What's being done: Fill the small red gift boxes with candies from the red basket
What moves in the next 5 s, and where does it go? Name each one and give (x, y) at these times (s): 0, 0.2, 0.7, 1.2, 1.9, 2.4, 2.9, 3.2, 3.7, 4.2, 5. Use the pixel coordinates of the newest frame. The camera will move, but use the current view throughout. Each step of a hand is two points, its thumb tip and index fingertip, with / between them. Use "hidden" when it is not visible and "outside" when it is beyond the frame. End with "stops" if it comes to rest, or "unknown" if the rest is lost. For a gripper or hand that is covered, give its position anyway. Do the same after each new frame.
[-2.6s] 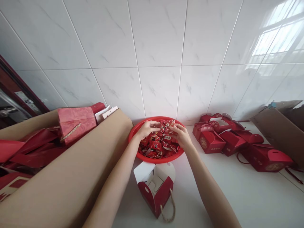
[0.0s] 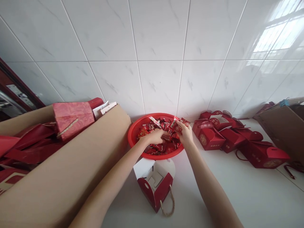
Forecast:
handful of red wrapped candies: (180, 125) (179, 126) (179, 126) (180, 125) (172, 135) (166, 144) (162, 146) (162, 149) (157, 158) (156, 163) (150, 190)
small bunch of red wrapped candies: hidden hidden (165, 141) (151, 125) (148, 156) (151, 189) (151, 189) (151, 189) (151, 189) hidden hidden
left hand: (163, 142)/(173, 141) (163, 142)/(171, 142) (168, 150)/(169, 149) (150, 122)/(149, 124) (154, 154)/(155, 147) (154, 169)/(159, 158) (157, 147)/(156, 148) (155, 157)/(151, 158) (147, 182)/(144, 185) (140, 195)/(141, 190) (140, 196)/(145, 170)
right hand: (176, 120)/(179, 121) (176, 121)/(180, 122) (176, 122)/(179, 122) (176, 119)/(178, 119) (165, 135)/(165, 134) (161, 144)/(159, 141) (158, 148)/(154, 143) (156, 152)/(153, 148) (155, 159)/(151, 159) (151, 169)/(150, 168) (151, 179)/(144, 175)

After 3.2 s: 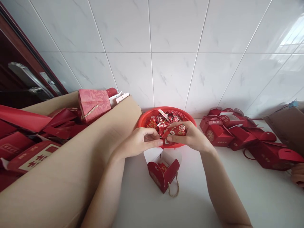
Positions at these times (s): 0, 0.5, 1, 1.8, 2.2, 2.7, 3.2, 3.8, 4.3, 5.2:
red gift box with rope handle: (163, 171) (163, 172) (164, 173) (164, 172) (164, 175) (168, 177) (169, 170) (166, 172) (168, 175) (174, 173)
handful of red wrapped candies: (175, 132) (169, 141) (169, 145) (161, 167) (162, 181) (162, 181) (162, 181) (162, 181) hidden hidden
left hand: (165, 142)/(160, 144) (156, 163)/(153, 166) (150, 173)/(150, 170) (150, 174)/(153, 155) (151, 185)/(153, 161) (158, 174)/(161, 163) (157, 165)/(165, 152) (154, 157)/(158, 149) (165, 180)/(168, 176) (170, 173)/(168, 152)
right hand: (167, 138)/(164, 134) (164, 145)/(161, 144) (161, 153)/(159, 152) (160, 162)/(154, 158) (172, 161)/(173, 154) (184, 183)/(182, 167) (183, 178)/(178, 157) (176, 178)/(174, 156) (177, 170)/(174, 152) (177, 171)/(173, 166)

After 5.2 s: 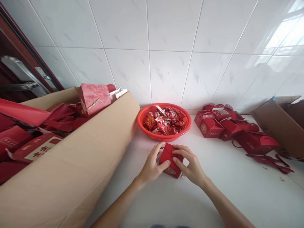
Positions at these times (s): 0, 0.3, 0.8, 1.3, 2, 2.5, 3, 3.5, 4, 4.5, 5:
red gift box with rope handle: (171, 161) (173, 160) (173, 160) (176, 160) (175, 162) (169, 165) (199, 152) (240, 141) (236, 145) (238, 139) (240, 139)
left hand: (168, 160)/(166, 143) (170, 161)/(172, 149) (172, 162)/(171, 151) (175, 162)/(173, 152) (157, 164)/(162, 135) (175, 175)/(168, 141) (171, 167)/(172, 154) (171, 168)/(175, 163) (173, 170)/(178, 167) (174, 174)/(180, 173) (173, 174)/(179, 172)
right hand: (175, 157)/(171, 153) (180, 153)/(177, 145) (183, 161)/(181, 161) (189, 156)/(187, 151) (170, 154)/(170, 145) (168, 154)/(168, 138) (217, 134)/(217, 128) (242, 128)/(246, 126) (234, 142)/(236, 137) (234, 133)/(234, 129) (225, 125)/(226, 123)

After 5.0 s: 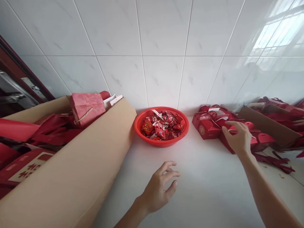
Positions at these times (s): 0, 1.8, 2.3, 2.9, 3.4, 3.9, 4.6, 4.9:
red gift box with couple illustration: hidden hidden hidden (148, 99) (161, 159) (158, 162) stops
right hand: (223, 127)/(223, 124) (165, 126)/(164, 127) (173, 123)/(172, 123) (180, 117)/(179, 118) (170, 144)/(167, 140) (170, 138)/(167, 137) (171, 124)/(171, 121) (170, 123)/(170, 119)

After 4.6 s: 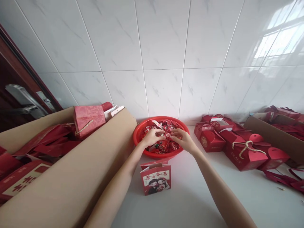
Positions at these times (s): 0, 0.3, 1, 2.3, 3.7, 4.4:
handful of red and white wrapped candies: (168, 136) (171, 133) (169, 131) (175, 130) (175, 128) (174, 127)
left hand: (168, 138)/(166, 135) (169, 134)/(170, 132) (164, 131)/(163, 126) (170, 133)/(169, 138) (167, 120)/(166, 116) (168, 123)/(167, 126)
right hand: (170, 136)/(171, 132) (169, 134)/(170, 130) (170, 133)/(171, 130) (174, 132)/(173, 130) (174, 125)/(175, 125) (169, 128)/(171, 125)

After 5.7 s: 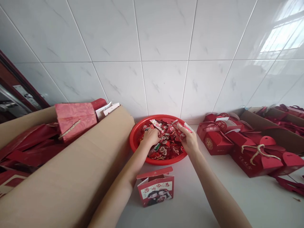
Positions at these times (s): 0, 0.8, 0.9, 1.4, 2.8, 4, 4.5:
left hand: (158, 140)/(160, 139) (162, 131)/(162, 126) (162, 131)/(161, 125) (167, 125)/(169, 124) (171, 153)/(170, 147) (167, 135)/(169, 132) (174, 151)/(176, 146)

